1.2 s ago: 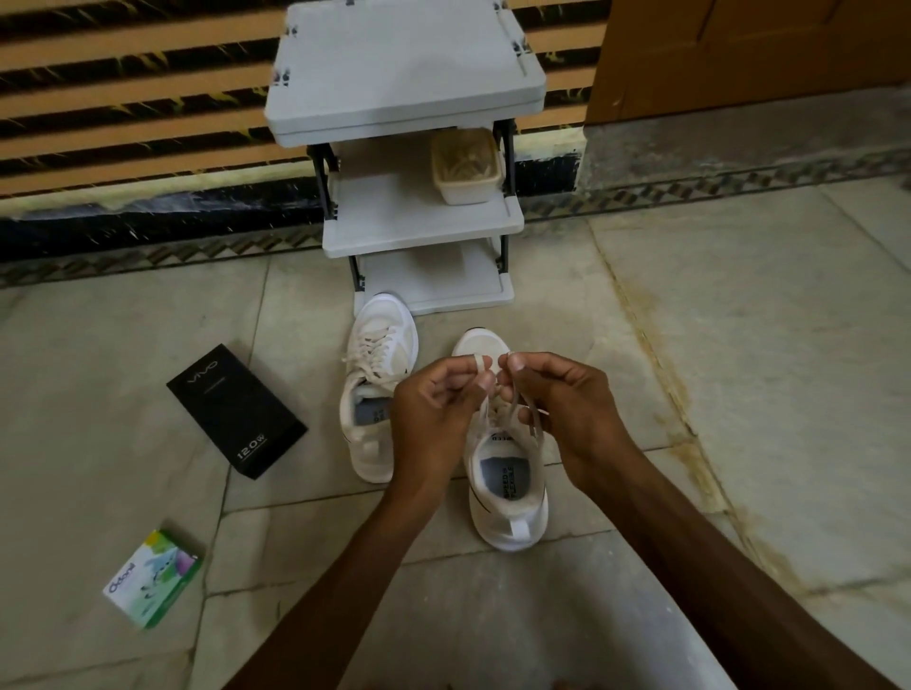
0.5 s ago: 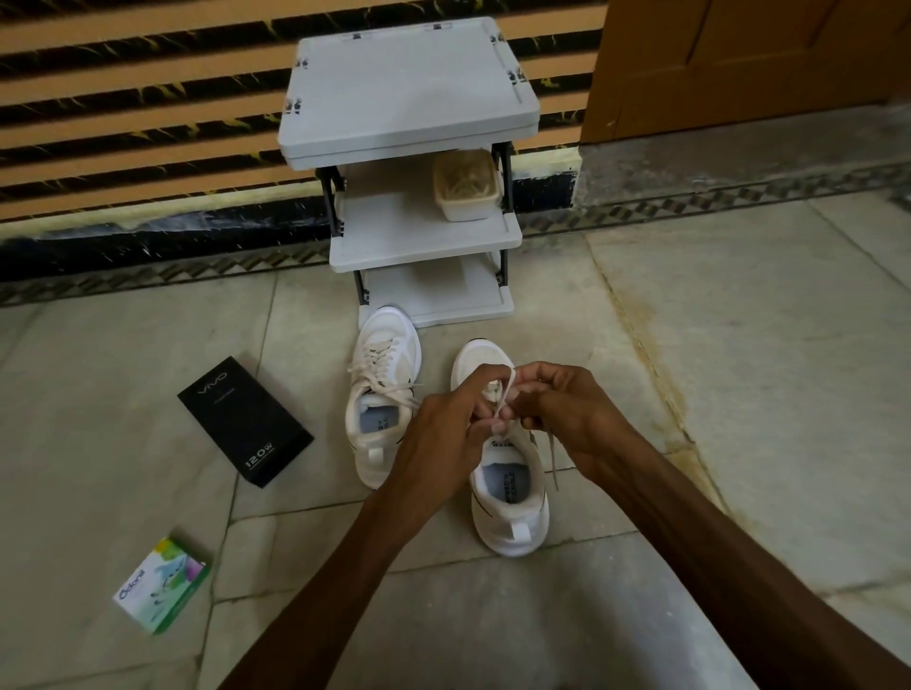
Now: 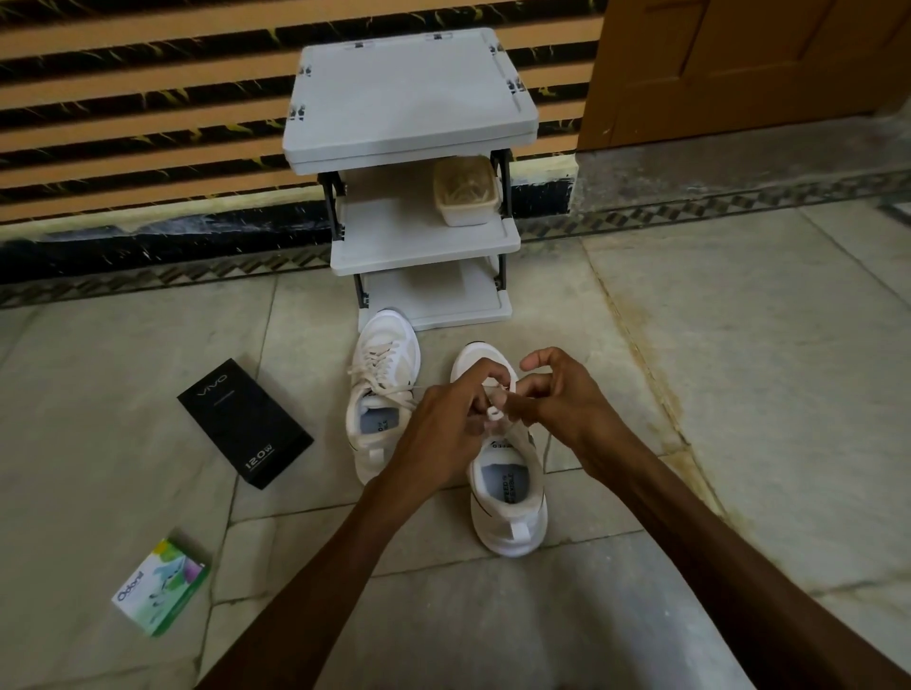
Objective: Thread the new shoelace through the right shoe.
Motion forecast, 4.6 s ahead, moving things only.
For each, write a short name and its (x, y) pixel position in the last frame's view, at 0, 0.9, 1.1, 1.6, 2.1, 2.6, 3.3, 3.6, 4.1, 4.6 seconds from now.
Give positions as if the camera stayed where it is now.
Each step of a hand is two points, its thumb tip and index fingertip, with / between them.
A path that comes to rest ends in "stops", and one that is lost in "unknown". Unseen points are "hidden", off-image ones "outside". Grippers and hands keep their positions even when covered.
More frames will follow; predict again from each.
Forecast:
white sneaker: (503, 458) (503, 458) (503, 458) (500, 442) (502, 440) (502, 440) (502, 440) (502, 440) (500, 433) (451, 387)
white sneaker: (382, 394) (382, 394) (382, 394) (382, 394) (382, 394) (382, 394) (382, 394) (382, 394) (382, 394) (359, 390)
white shoelace: (495, 404) (490, 413) (491, 411) (500, 423) (498, 412) (497, 413) (498, 420) (497, 422) (498, 404) (449, 364)
left hand: (506, 416)/(507, 382) (499, 389)/(512, 406) (492, 386)/(501, 394) (448, 400)/(444, 405) (467, 381)/(463, 390) (467, 380)/(463, 384) (468, 403)/(453, 407) (463, 401)/(451, 407) (486, 407)/(478, 411) (404, 449)/(398, 401)
right hand: (493, 395)/(518, 366) (506, 409)/(506, 407) (512, 425)/(492, 404) (562, 433)/(552, 429) (526, 395)/(516, 393) (531, 379)/(523, 408) (535, 409)/(550, 443) (536, 410)/(550, 446) (512, 530)/(503, 480) (454, 448)/(444, 414)

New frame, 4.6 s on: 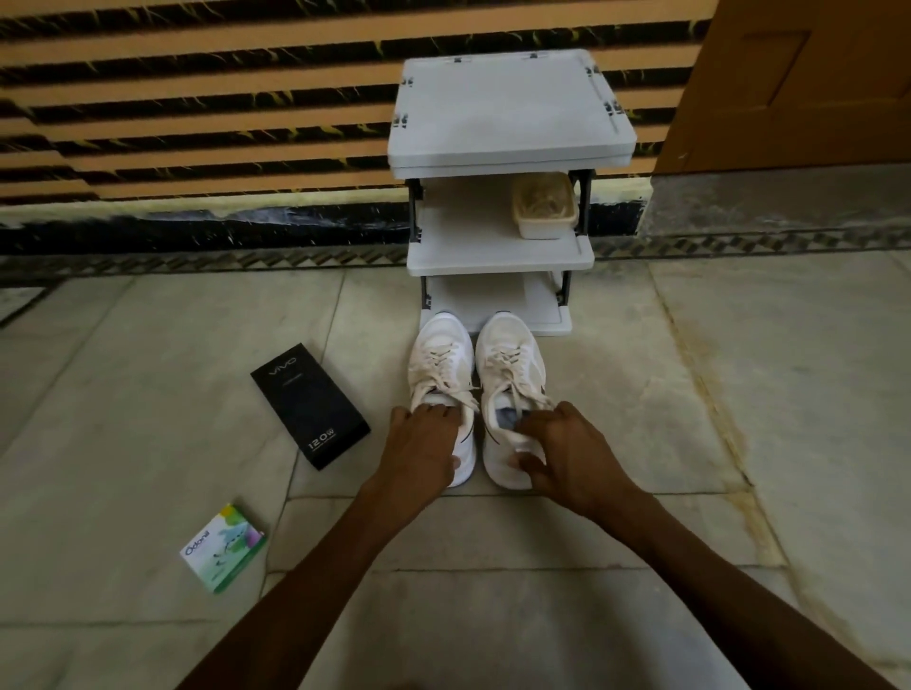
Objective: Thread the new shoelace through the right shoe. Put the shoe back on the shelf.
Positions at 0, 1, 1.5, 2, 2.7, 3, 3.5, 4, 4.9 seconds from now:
white sneaker: (512, 396) (568, 266) (550, 53) (547, 68) (556, 59) stops
white sneaker: (441, 387) (452, 256) (469, 54) (478, 72) (466, 61) stops
white shoelace: (512, 373) (557, 164) outside outside outside outside outside outside hidden
black Vivo box: (310, 405) (310, 405) (310, 405) (310, 405) (310, 405) (310, 405) (290, 382) outside hidden
small green and white Odonil box: (222, 546) (222, 546) (222, 546) (222, 546) (222, 546) (222, 546) (213, 505) outside hidden
left hand: (461, 450)/(459, 403) (450, 288)/(471, 197) (481, 28)/outside (490, 39)/outside (376, 274)/(368, 255) (276, 476)/(250, 439) (243, 531)/(226, 481) outside unknown
right hand: (513, 456)/(505, 421) (559, 298)/(591, 233) (543, 46)/outside (541, 49)/outside (439, 263)/(453, 241) (325, 421)/(354, 370) (275, 435)/(310, 368) outside unknown

